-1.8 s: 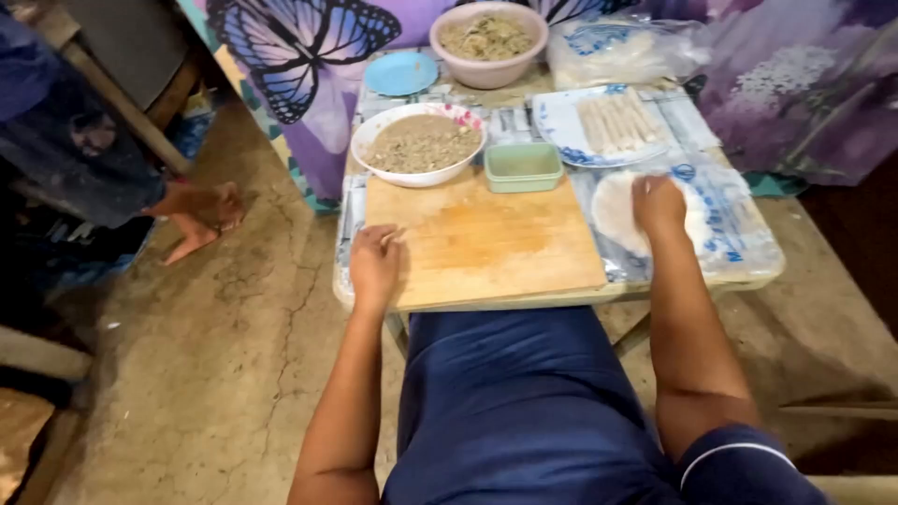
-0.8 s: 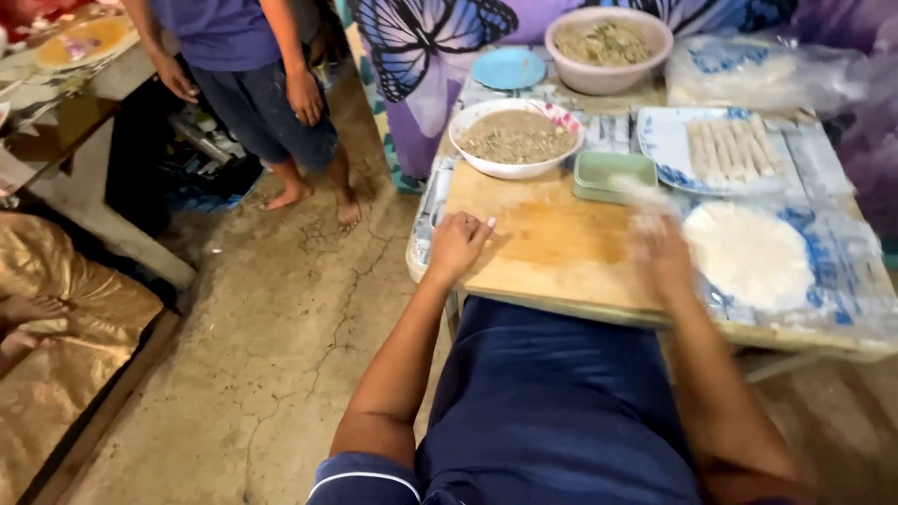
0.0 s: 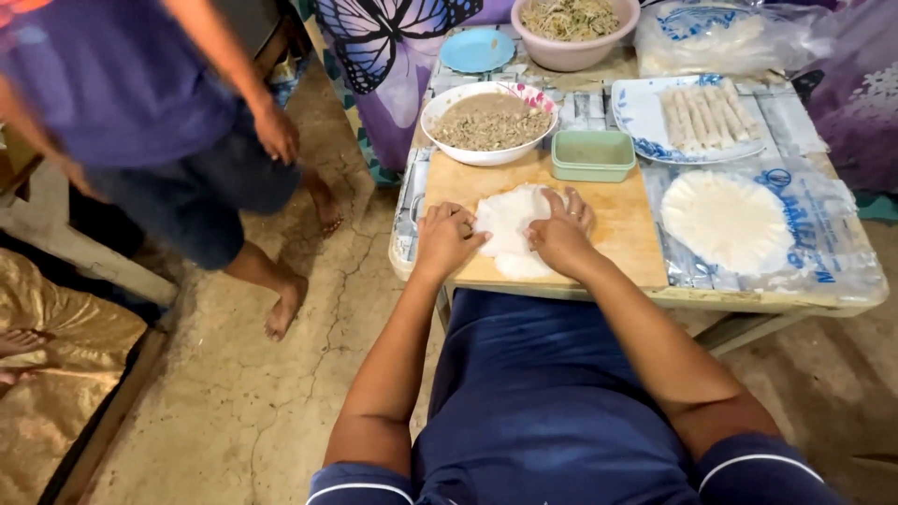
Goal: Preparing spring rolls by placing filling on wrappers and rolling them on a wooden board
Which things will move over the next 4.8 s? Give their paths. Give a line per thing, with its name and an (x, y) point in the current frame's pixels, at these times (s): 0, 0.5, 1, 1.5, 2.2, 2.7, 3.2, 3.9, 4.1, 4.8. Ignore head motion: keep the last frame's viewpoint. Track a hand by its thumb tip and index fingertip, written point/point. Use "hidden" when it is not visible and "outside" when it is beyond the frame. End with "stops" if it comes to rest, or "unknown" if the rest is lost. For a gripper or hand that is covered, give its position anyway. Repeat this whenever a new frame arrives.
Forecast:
thin white round wrapper: hidden hidden hidden (537, 221) (683, 208) (691, 206) stops
left hand: (486, 239)/(474, 227) (483, 230)/(476, 223) (502, 234)/(486, 191) (501, 225)/(491, 208) (487, 221)/(471, 198) (480, 231)/(473, 183) (481, 207)/(468, 176) (476, 216)/(477, 185) (480, 225)/(488, 203) (506, 230)/(507, 214)
right hand: (525, 232)/(529, 241) (548, 234)/(551, 227) (537, 226)/(545, 227) (511, 227)/(520, 222) (709, 209)/(726, 204) (521, 245)/(527, 242) (507, 207)/(507, 191) (553, 204)/(553, 166) (558, 209)/(559, 170) (537, 233)/(542, 224)

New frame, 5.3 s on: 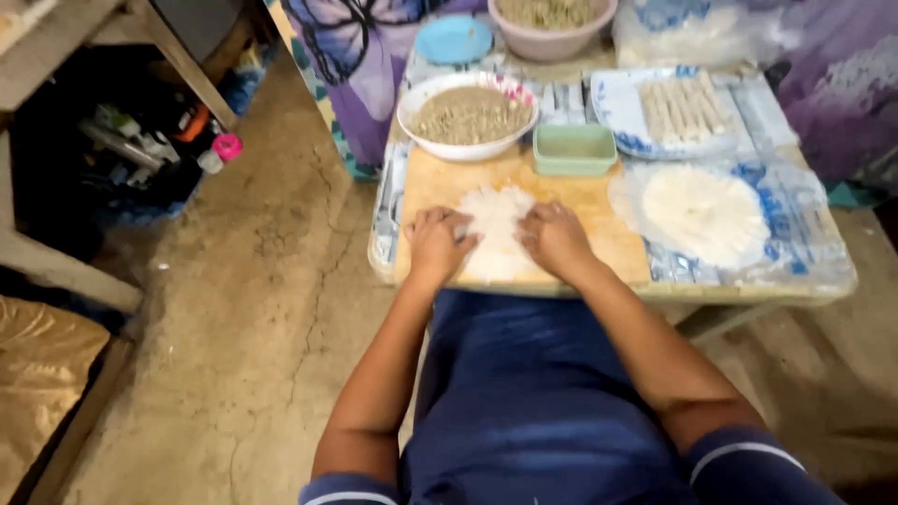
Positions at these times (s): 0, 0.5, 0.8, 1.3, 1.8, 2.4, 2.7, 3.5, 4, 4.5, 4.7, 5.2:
left hand: (475, 238)/(470, 223) (468, 243)/(471, 229) (467, 239)/(469, 227) (462, 235)/(465, 223) (462, 234)/(464, 223) (460, 236)/(461, 225) (459, 238)/(461, 225) (458, 234)/(460, 223) (460, 234)/(463, 223) (460, 234)/(463, 222) (460, 234)/(462, 224) (448, 235)/(450, 211)
right hand: (524, 239)/(520, 225) (450, 121)/(449, 116) (440, 139)/(437, 138) (466, 135)/(460, 129) (453, 138)/(451, 141) (463, 137)/(459, 141) (454, 147)/(450, 142) (485, 144)/(460, 136) (466, 151)/(458, 144) (464, 136)/(459, 141) (467, 137)/(460, 143) (475, 139)/(464, 123)

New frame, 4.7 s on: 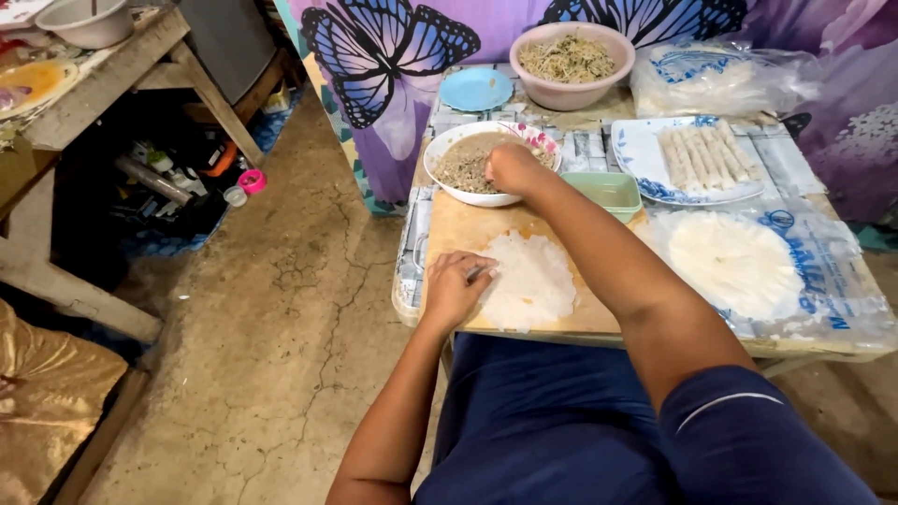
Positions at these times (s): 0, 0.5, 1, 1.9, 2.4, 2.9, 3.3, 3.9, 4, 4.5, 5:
portion of minced filling: (495, 175) (506, 174) (521, 284) (532, 287) (527, 292) (529, 291) (528, 290) (523, 293) (526, 294) (531, 290) (534, 292)
left hand: (491, 275)/(493, 265) (479, 275)/(481, 251) (509, 297)/(505, 269) (508, 299)/(510, 285) (514, 306)/(514, 285) (521, 303)/(526, 284) (503, 301)/(511, 290) (521, 308)/(522, 285) (516, 304)/(521, 292) (498, 303)/(503, 294) (516, 305)/(517, 288)
right hand: (496, 177)/(489, 182) (508, 182)/(498, 167) (513, 293)/(509, 278) (543, 274)/(532, 268) (541, 283)/(533, 283) (535, 297)/(527, 283) (544, 289)/(544, 282) (532, 296)/(529, 287) (528, 297)/(525, 291) (551, 278)/(550, 276) (549, 296)/(548, 278)

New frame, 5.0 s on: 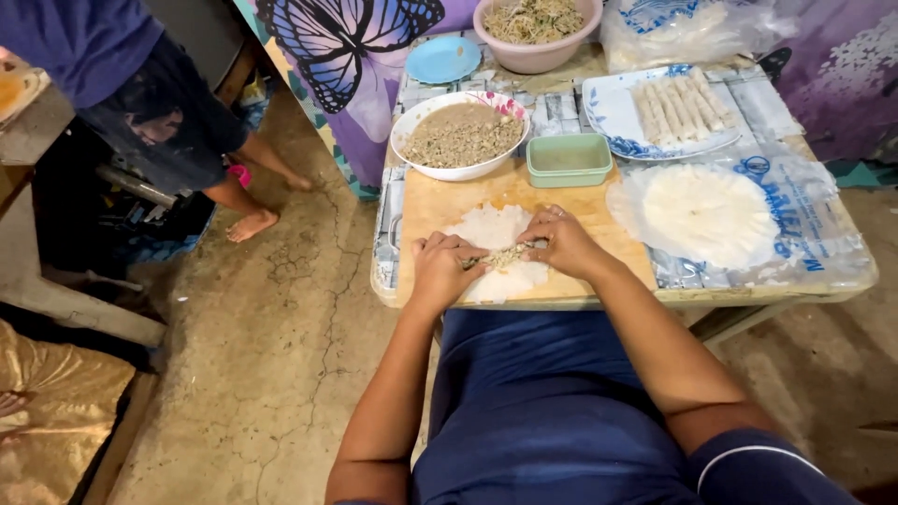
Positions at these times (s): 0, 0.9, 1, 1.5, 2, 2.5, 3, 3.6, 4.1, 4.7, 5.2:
thin white wrapper (spring roll): (497, 252) (490, 252) (492, 253) (494, 254) (494, 249) (489, 237) (487, 234) (478, 231) (485, 224) stops
left hand: (487, 271)/(487, 254) (484, 275)/(481, 254) (478, 280)/(473, 257) (471, 299)/(465, 275) (484, 288)/(480, 284) (471, 242)/(467, 241) (487, 258)/(485, 248) (479, 255)/(475, 237) (478, 239)/(479, 234) (471, 225)/(481, 220) (478, 237)/(481, 225)
right hand: (520, 259)/(518, 241) (504, 265)/(502, 244) (519, 258)/(517, 245) (519, 247)/(519, 237) (525, 229)/(525, 228) (499, 264)/(498, 257) (499, 252)/(494, 247) (492, 243)/(484, 239) (503, 236)/(499, 234) (498, 220)/(493, 221) (506, 228)/(499, 230)

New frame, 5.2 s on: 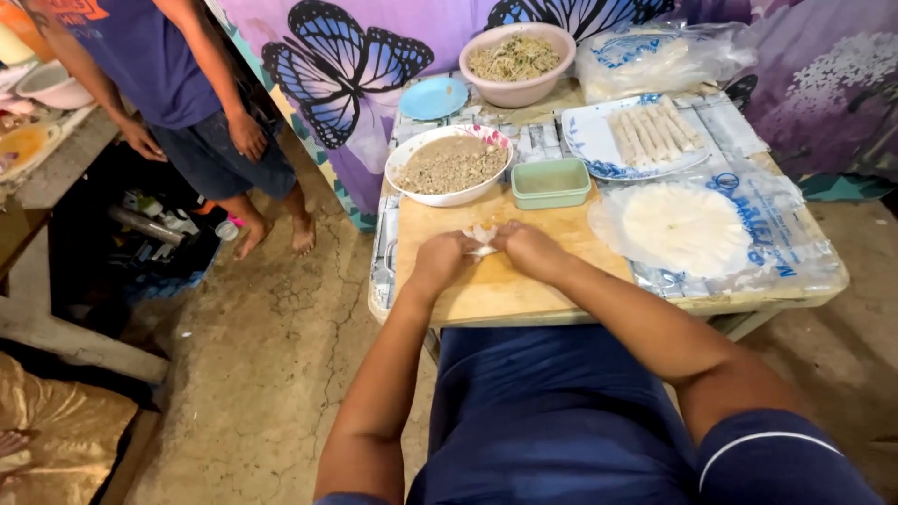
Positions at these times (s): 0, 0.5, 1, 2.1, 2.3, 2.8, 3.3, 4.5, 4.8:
thin white wrapper (spring roll): (481, 245) (486, 261) (488, 261) (489, 261) (489, 262) (461, 269) (488, 262) (481, 254) (475, 253)
left hand: (475, 258)/(478, 247) (498, 289)/(490, 259) (500, 292)/(493, 264) (498, 293)/(493, 267) (497, 291)/(493, 266) (498, 293)/(493, 278) (480, 279)/(489, 265) (464, 265)/(461, 254) (457, 260)/(460, 249)
right hand: (502, 249)/(495, 252) (512, 216)/(520, 198) (516, 242)/(505, 224) (533, 198)/(547, 184) (506, 210)/(500, 204) (453, 252)/(431, 236) (505, 271)/(502, 259) (513, 248)/(502, 246) (502, 254)/(495, 250)

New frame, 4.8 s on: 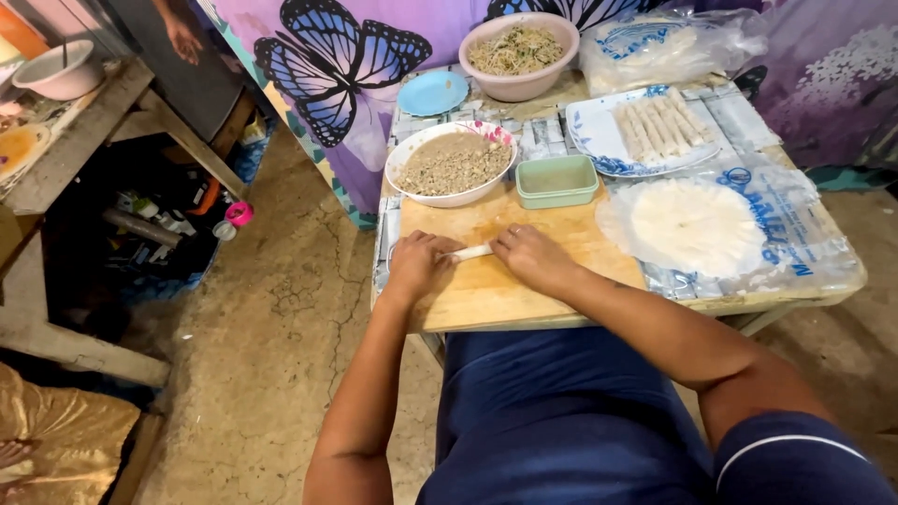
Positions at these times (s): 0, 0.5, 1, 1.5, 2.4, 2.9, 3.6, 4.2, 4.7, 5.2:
thin white wrapper (spring roll): (473, 252) (477, 243) (486, 257) (491, 209) (639, 114) (629, 131) (622, 126) (608, 133) stops
thin white round wrapper: (662, 224) (662, 224) (662, 224) (662, 224) (662, 224) (662, 224) (662, 224) (662, 224) (649, 219) (501, 263)
left hand: (455, 261)/(458, 249) (461, 258)/(463, 240) (463, 262)/(468, 255) (424, 249)/(430, 237) (458, 254)/(460, 239) (458, 256)/(456, 249) (444, 268)/(443, 262) (449, 264)/(451, 254) (448, 260)/(449, 254) (442, 265)/(439, 276)
right hand: (501, 254)/(493, 249) (510, 243)/(489, 233) (508, 250)/(503, 242) (500, 215)/(494, 210) (620, 120)/(608, 112) (679, 134)/(676, 130) (573, 140)/(576, 135) (642, 133)/(647, 138) (613, 242)/(612, 238) (479, 313)/(470, 292)

